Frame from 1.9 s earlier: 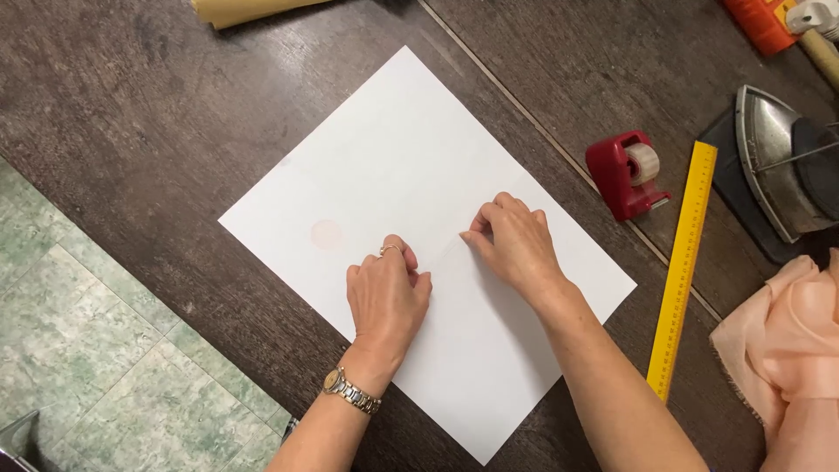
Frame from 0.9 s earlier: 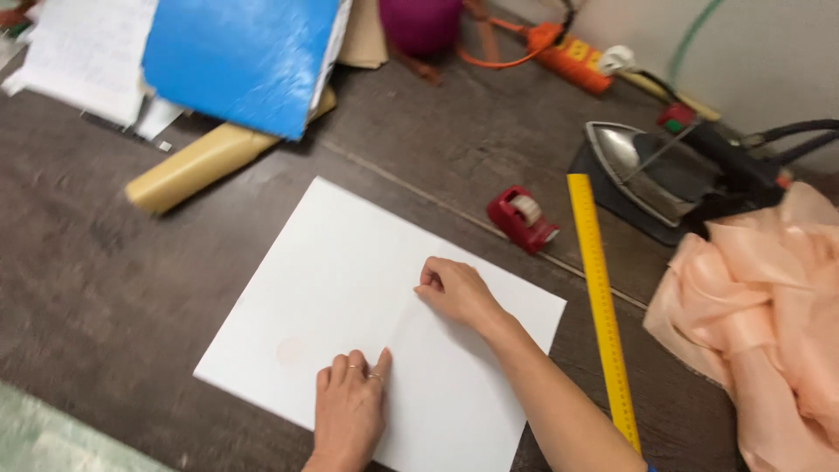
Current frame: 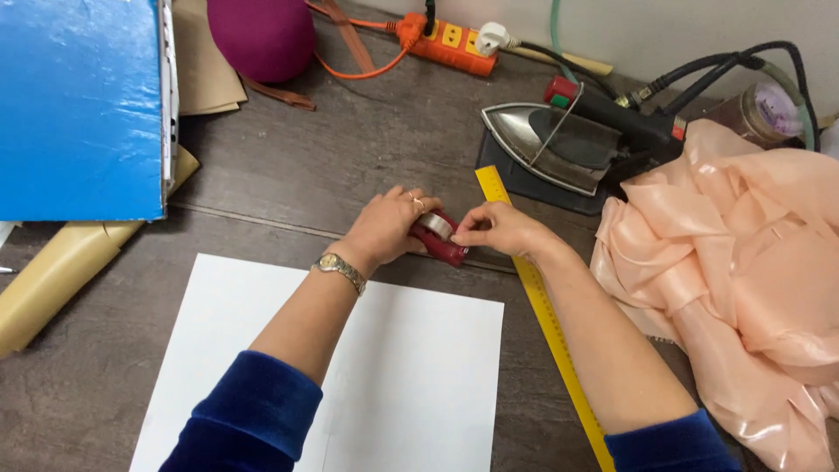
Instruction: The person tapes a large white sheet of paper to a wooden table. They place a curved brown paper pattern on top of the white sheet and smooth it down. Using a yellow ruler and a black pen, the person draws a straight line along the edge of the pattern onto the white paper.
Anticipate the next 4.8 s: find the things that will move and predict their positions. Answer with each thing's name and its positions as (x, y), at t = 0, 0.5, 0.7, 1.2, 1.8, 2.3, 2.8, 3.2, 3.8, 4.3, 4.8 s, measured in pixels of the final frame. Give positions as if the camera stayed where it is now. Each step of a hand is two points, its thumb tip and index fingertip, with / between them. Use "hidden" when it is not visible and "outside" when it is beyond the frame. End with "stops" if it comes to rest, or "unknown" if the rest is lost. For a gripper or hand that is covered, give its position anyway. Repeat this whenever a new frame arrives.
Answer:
strip of clear tape: hidden (480, 257) (480, 243) (468, 338) outside outside outside outside outside outside outside
left hand: (424, 252)/(438, 206) (423, 253)/(440, 205) (422, 253)/(441, 206) (432, 291)/(442, 295) outside outside outside outside outside outside outside
right hand: (452, 240)/(457, 238) (490, 268)/(503, 275) (490, 246)/(499, 252) (486, 336)/(496, 338) outside outside outside outside outside outside outside

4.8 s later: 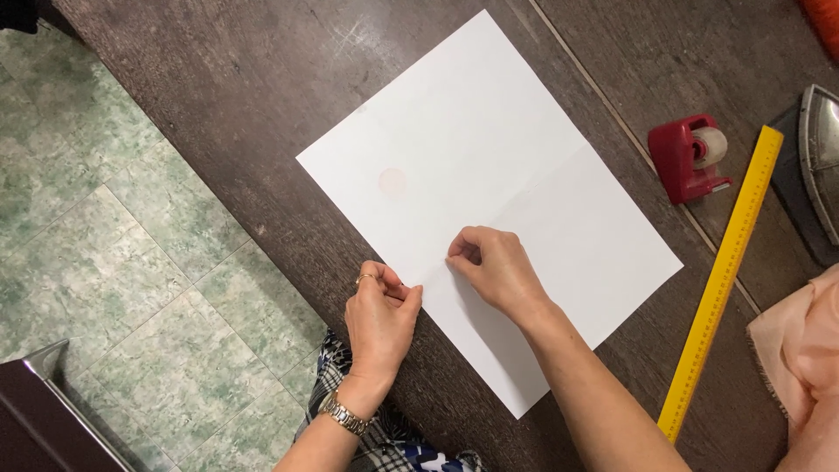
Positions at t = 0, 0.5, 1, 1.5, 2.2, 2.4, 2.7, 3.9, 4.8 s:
strip of clear tape: (434, 273) (435, 271) (433, 272) (433, 272) (451, 268) hidden hidden hidden hidden
strip of clear tape: hidden hidden hidden hidden hidden hidden hidden (688, 220) (497, 285)
left hand: (415, 290)/(395, 284) (415, 290)/(396, 284) (414, 291)/(400, 288) (404, 304)/(432, 266) (485, 226)/(499, 184) (586, 178)/(623, 109) (657, 170)/(728, 133) (706, 203)/(690, 189) (494, 282)/(490, 287)
right hand: (457, 264)/(451, 260) (458, 263)/(452, 259) (455, 262)/(450, 258) (448, 259)/(469, 241) (700, 190)/(697, 194) (741, 190)/(741, 182) (702, 181)/(692, 182) (699, 231)/(693, 223) (502, 286)/(504, 283)

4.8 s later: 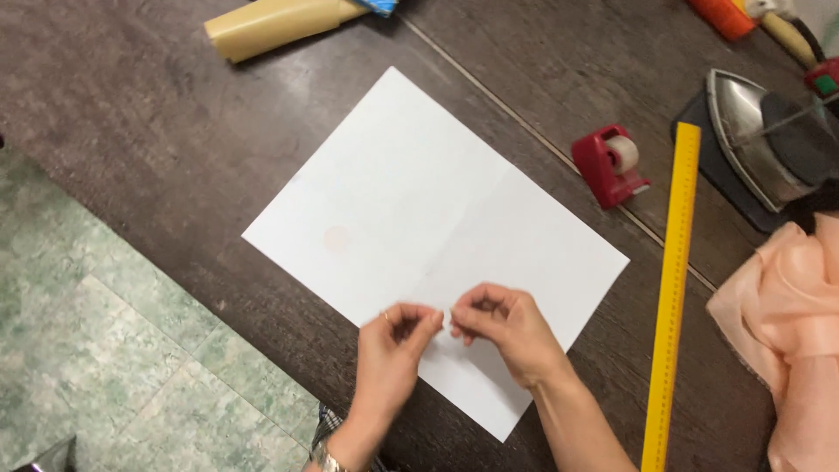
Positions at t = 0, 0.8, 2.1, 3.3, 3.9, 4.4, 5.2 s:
strip of clear tape: (447, 316) (479, 274) (408, 286) (415, 284) (423, 274) hidden hidden
left hand: (441, 315)/(440, 320) (347, 326)/(355, 322) (388, 302)/(391, 293) (404, 326)/(411, 290) (410, 339)/(410, 328) (439, 279)/(446, 264) (586, 177)/(623, 144)
right hand: (452, 316)/(454, 313) (480, 276)/(483, 276) (416, 279)/(424, 287) (426, 277)/(432, 283) (457, 249)/(475, 244) (683, 188)/(678, 186) (626, 181)/(629, 189)

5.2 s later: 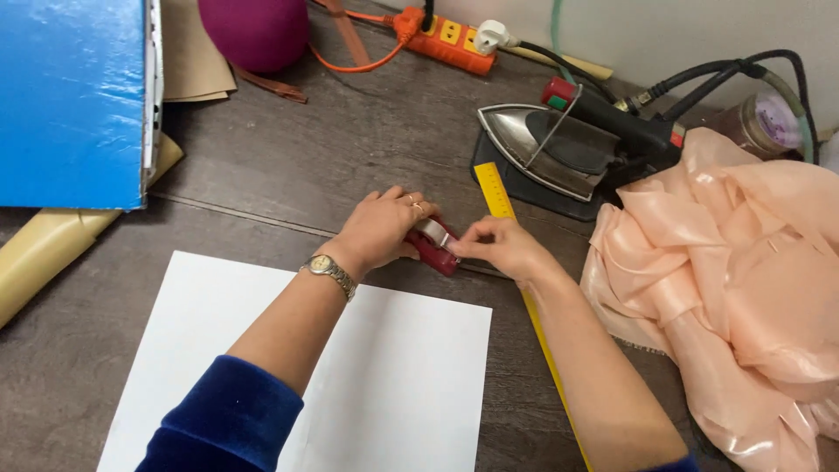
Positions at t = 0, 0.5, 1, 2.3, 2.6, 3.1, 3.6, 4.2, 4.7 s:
strip of clear tape: hidden (483, 263) (504, 364) (353, 458) (349, 455) (349, 432) (333, 382) (320, 319) (331, 314)
left hand: (416, 258)/(433, 214) (412, 264)/(432, 216) (435, 292)/(458, 312) outside outside/(319, 471) (321, 459)/(322, 456) (311, 409)/(312, 412) (303, 348)/(295, 343) (316, 343)/(314, 348)
right hand: (450, 247)/(458, 250) (500, 271)/(503, 274) (507, 372)/(513, 374) (380, 448)/(377, 440) (377, 446)/(367, 436) (374, 419)/(379, 415) (359, 365)/(360, 361) (337, 300)/(330, 290) (346, 290)/(335, 268)

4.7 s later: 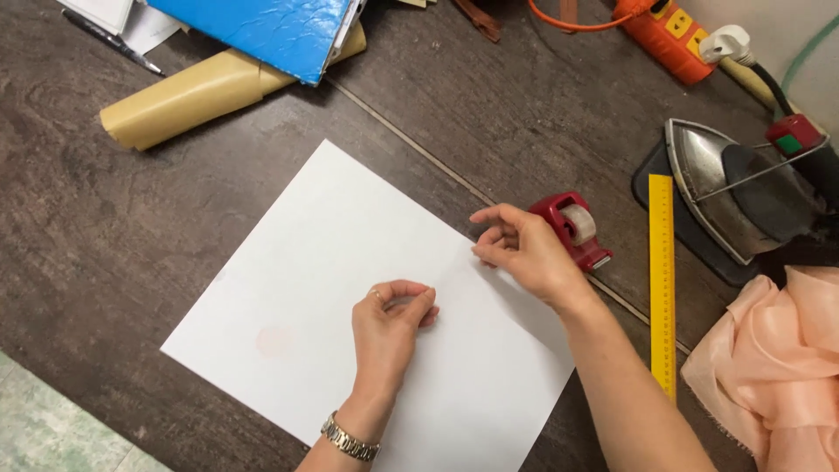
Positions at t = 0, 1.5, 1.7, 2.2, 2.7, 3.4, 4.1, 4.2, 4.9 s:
large white paper sheet: (374, 338) (374, 338) (374, 338) (374, 338) (374, 338) (374, 338) (395, 327) (400, 324) (391, 331)
left hand: (431, 291)/(425, 294) (430, 291)/(414, 294) (430, 294)/(414, 292) (430, 292)/(417, 289) (429, 294)/(423, 290) (441, 298)/(459, 253) (313, 347)/(310, 301) (285, 359)/(284, 319) (297, 390)/(300, 357)
right hand: (476, 251)/(471, 226) (469, 242)/(483, 233) (476, 244)/(478, 233) (475, 243)/(476, 234) (473, 242)/(475, 236) (472, 243)/(484, 232) (467, 232)/(486, 230) (471, 227)/(488, 231) (509, 316)/(505, 317)

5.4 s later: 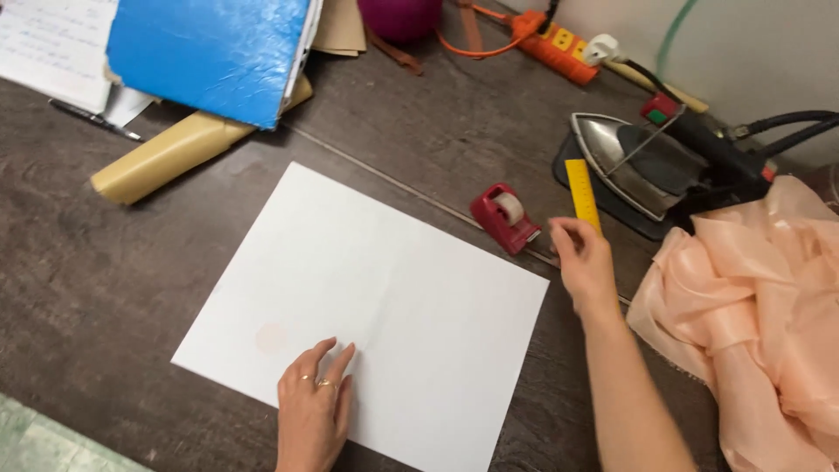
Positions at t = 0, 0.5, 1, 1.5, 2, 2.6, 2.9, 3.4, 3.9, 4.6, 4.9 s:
short piece of clear tape: hidden hidden (538, 240) (545, 248) (460, 293) (392, 319) (395, 291) (398, 288) stops
left hand: (346, 380)/(351, 347) (485, 238)/(519, 178) (490, 231)/(516, 191) (491, 230)/(519, 182) (462, 289)/(455, 290) (381, 307)/(384, 312) (382, 285)/(383, 290) (388, 285)/(388, 289) (387, 283)/(384, 285) (384, 280)/(381, 282) (381, 281)/(378, 282)
right hand: (554, 228)/(549, 225) (526, 224)/(527, 226) (541, 244)/(541, 245) (554, 244)/(549, 242) (478, 296)/(464, 289) (441, 311)/(429, 295) (464, 281)/(453, 273) (444, 283)/(430, 279) (427, 293)/(415, 288) (419, 308)/(402, 297) (419, 306)/(403, 296)

